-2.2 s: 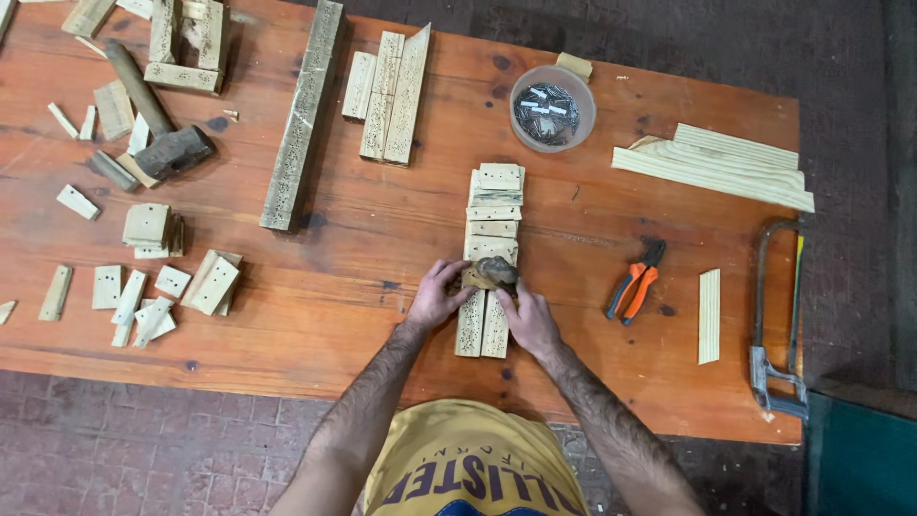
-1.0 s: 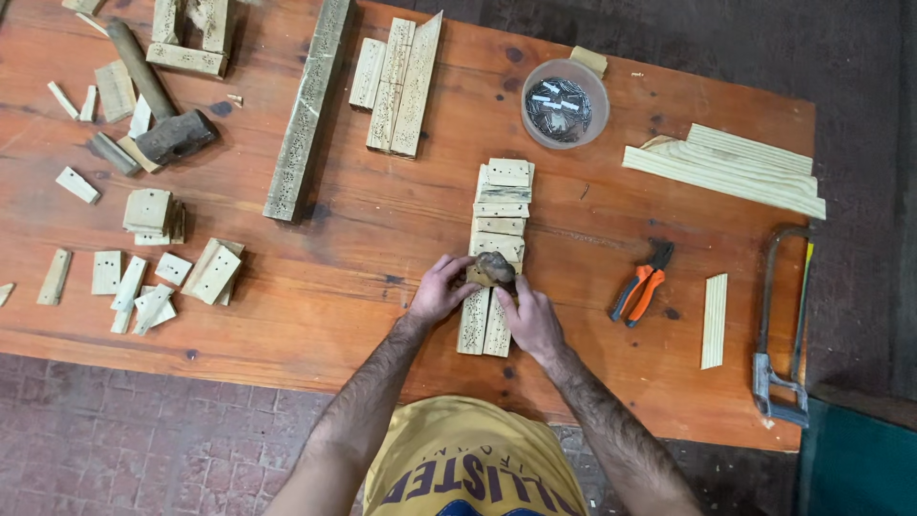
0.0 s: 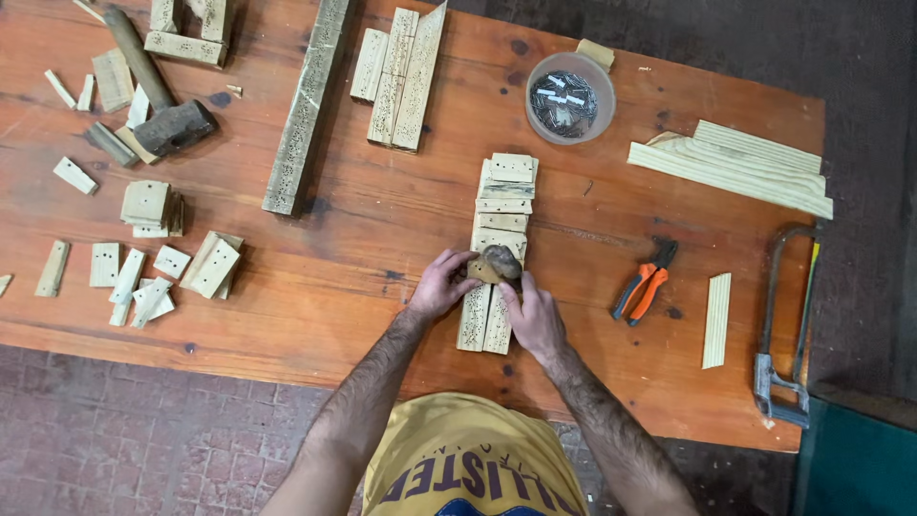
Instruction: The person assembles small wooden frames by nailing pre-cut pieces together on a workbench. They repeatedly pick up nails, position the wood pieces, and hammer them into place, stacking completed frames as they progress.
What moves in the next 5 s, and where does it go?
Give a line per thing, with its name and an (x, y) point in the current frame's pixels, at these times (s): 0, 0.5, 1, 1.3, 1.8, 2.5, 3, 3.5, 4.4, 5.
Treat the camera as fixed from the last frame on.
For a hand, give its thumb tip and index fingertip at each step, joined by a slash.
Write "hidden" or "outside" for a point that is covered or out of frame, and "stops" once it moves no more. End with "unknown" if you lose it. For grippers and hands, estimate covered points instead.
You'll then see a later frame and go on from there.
yellow-handled hammer: (512, 280) (524, 277) (555, 279) (558, 284) (558, 286) (545, 290) (544, 288) (561, 289) (541, 290) (541, 290)
left hand: (480, 284)/(477, 253) (482, 283)/(478, 253) (515, 280)/(516, 258) (516, 291)/(521, 262) (524, 288)/(521, 259) stops
right hand: (505, 285)/(512, 279) (515, 284)/(520, 285) (550, 276)/(548, 296) (554, 283)/(550, 303) (552, 289)/(551, 293) (544, 289)/(544, 295) (537, 293)/(545, 290) (552, 294)/(552, 293) (533, 295)/(546, 291) (537, 294)/(552, 287)

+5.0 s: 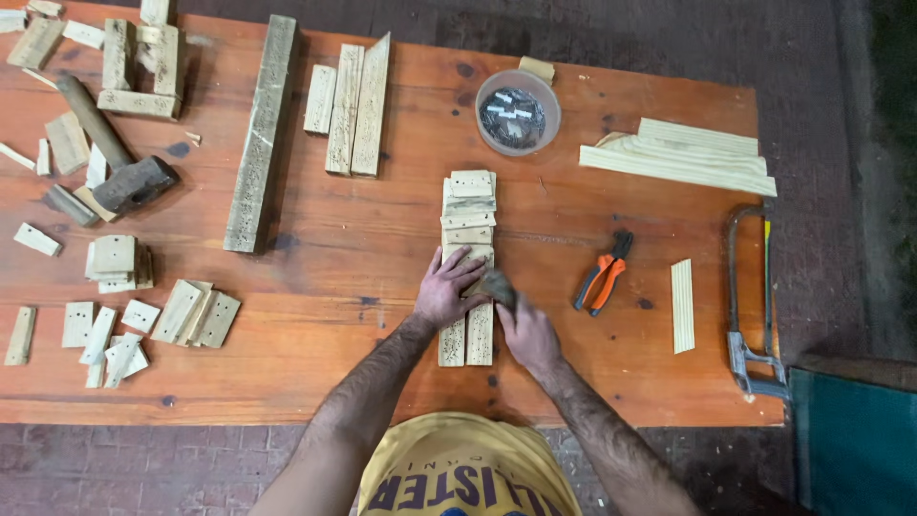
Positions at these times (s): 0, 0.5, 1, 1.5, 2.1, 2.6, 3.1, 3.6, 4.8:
yellow-handled hammer: (509, 300) (545, 283) (543, 273) (542, 275) (542, 269) (515, 268) (512, 268) (530, 264) (512, 266)
left hand: (491, 298)/(487, 270) (490, 300)/(486, 270) (488, 293)/(485, 281) (487, 278)/(484, 277) (483, 259)/(483, 257) (482, 261)/(480, 259) (482, 261)/(479, 261) (475, 258)/(475, 256) (473, 261)/(475, 243)
right hand: (504, 304)/(519, 295) (533, 283)/(548, 286) (533, 276)/(548, 267) (531, 277)/(546, 267) (531, 274)/(547, 265) (504, 270)/(518, 259) (507, 272)/(519, 264) (524, 266)/(532, 261) (499, 273)/(513, 271)

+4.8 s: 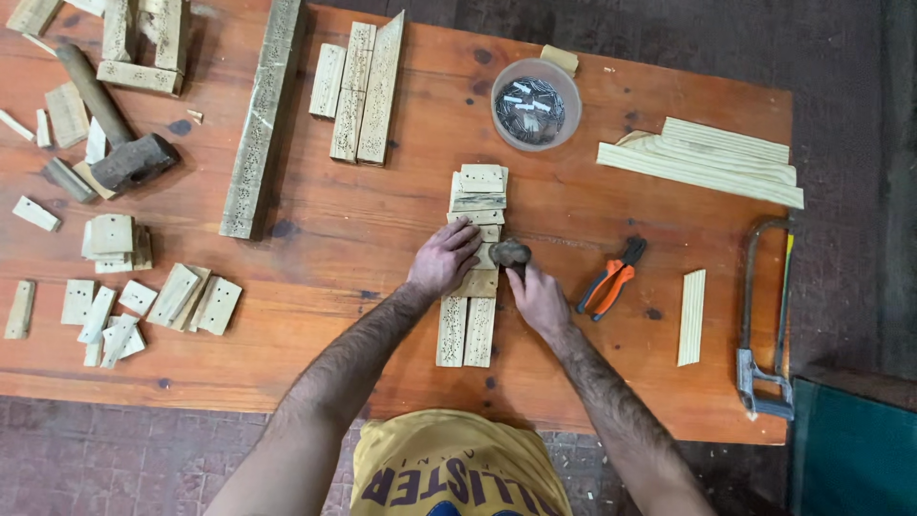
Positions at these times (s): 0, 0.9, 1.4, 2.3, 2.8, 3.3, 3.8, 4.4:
yellow-handled hammer: (520, 269) (529, 248) (513, 244) (552, 258) (550, 255) (548, 255) (550, 268) (550, 268)
left hand: (481, 259)/(483, 240) (481, 257)/(484, 239) (479, 258)/(483, 240) (481, 259)/(485, 239) (499, 273)/(497, 238) (505, 284)/(497, 239) (468, 290)/(462, 258) (355, 305)/(355, 300)
right hand: (506, 275)/(522, 272) (516, 251)/(532, 253) (502, 250)/(523, 239) (540, 255)/(557, 254) (538, 259)/(557, 252) (530, 263)/(554, 250) (464, 266)/(480, 246) (348, 296)/(350, 288)

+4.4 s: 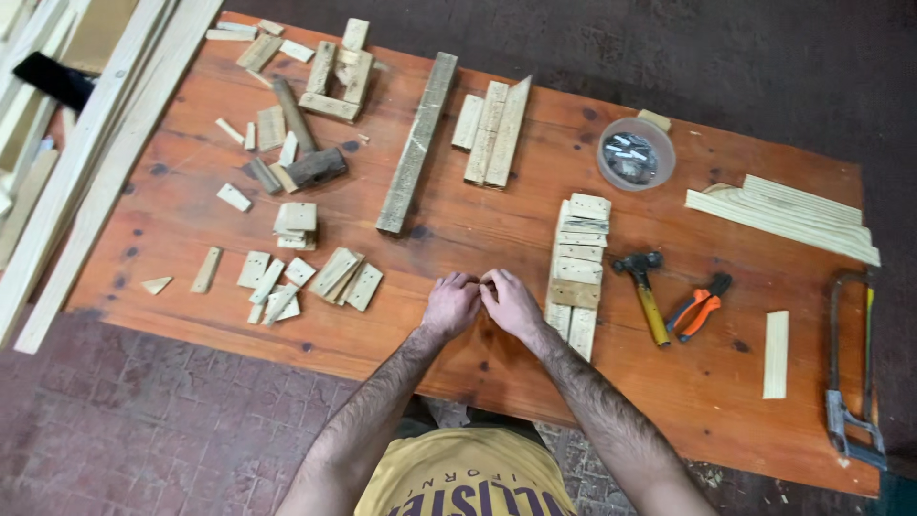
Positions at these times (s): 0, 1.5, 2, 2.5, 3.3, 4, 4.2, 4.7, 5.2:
narrow pale wooden slat: (266, 281) (266, 281) (264, 283) (297, 258) (546, 299) (573, 313) stops
left hand: (480, 299)/(478, 295) (257, 306)/(247, 293) (265, 305)/(256, 298) (288, 277)/(282, 260) (522, 299)/(523, 287) (546, 318)/(545, 303) (547, 319)/(545, 301) (542, 298)/(539, 291) (589, 221)/(591, 215)
right hand: (482, 286)/(482, 281) (285, 286)/(277, 276) (281, 280)/(264, 262) (320, 260)/(309, 242) (553, 309)/(571, 292) (581, 323)/(599, 312) (580, 325)/(597, 314) (592, 319)/(606, 308) (646, 246)/(649, 240)

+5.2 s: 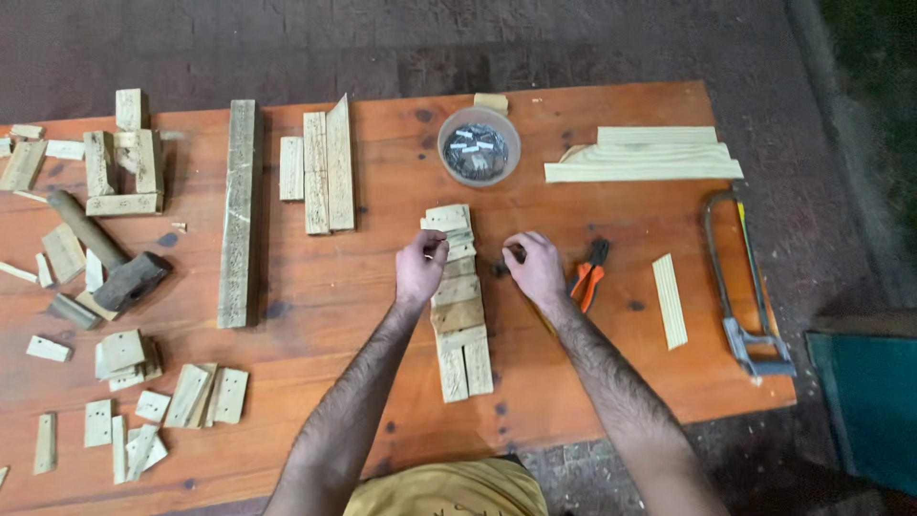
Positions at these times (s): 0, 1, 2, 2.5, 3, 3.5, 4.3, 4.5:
small steel nail: hidden hidden hidden (481, 161) (476, 177) (453, 272) hidden hidden
small steel nail: hidden hidden hidden (502, 162) (489, 178) (469, 268) hidden hidden
left hand: (443, 244)/(442, 237) (481, 165)/(481, 168) (481, 167)/(476, 166) (483, 163)/(484, 159) (478, 182)/(479, 169) (461, 281)/(460, 264) (446, 352)/(444, 346) (444, 349)/(444, 343)
right hand: (507, 251)/(507, 244) (492, 171)/(486, 166) (502, 166)/(506, 164) (501, 167)/(507, 162) (489, 189)/(493, 169) (470, 272)/(474, 261) (482, 332)/(479, 324) (482, 331)/(477, 324)

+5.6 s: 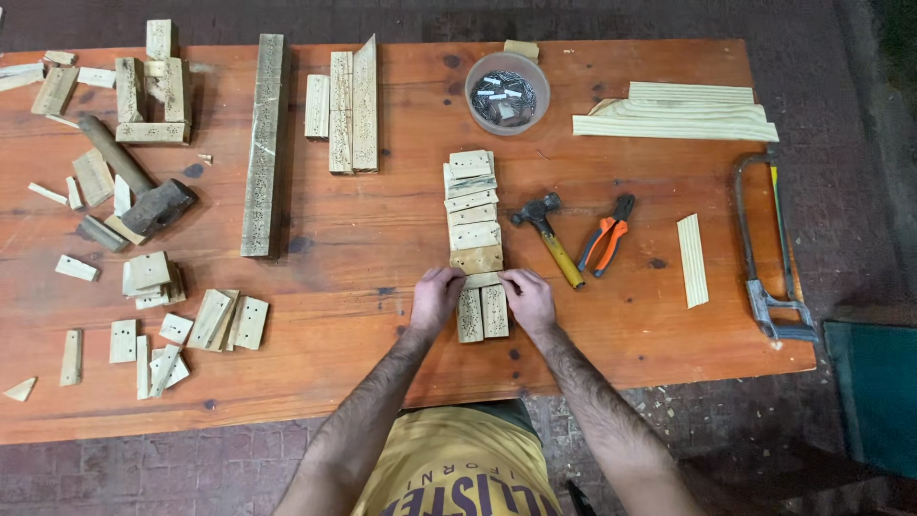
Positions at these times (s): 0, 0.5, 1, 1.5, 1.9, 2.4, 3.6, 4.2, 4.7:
yellow-handled hammer: (550, 238) (550, 238) (550, 238) (549, 237) (551, 230) (530, 286) (497, 303) (492, 304) (495, 296)
right hand: (501, 278)/(498, 277) (500, 279)/(499, 280) (501, 281)/(500, 280) (540, 257)/(546, 235) (550, 243)/(561, 230) (520, 296)/(535, 285) (499, 316)/(507, 299) (493, 313)/(500, 297) (493, 310)/(503, 295)

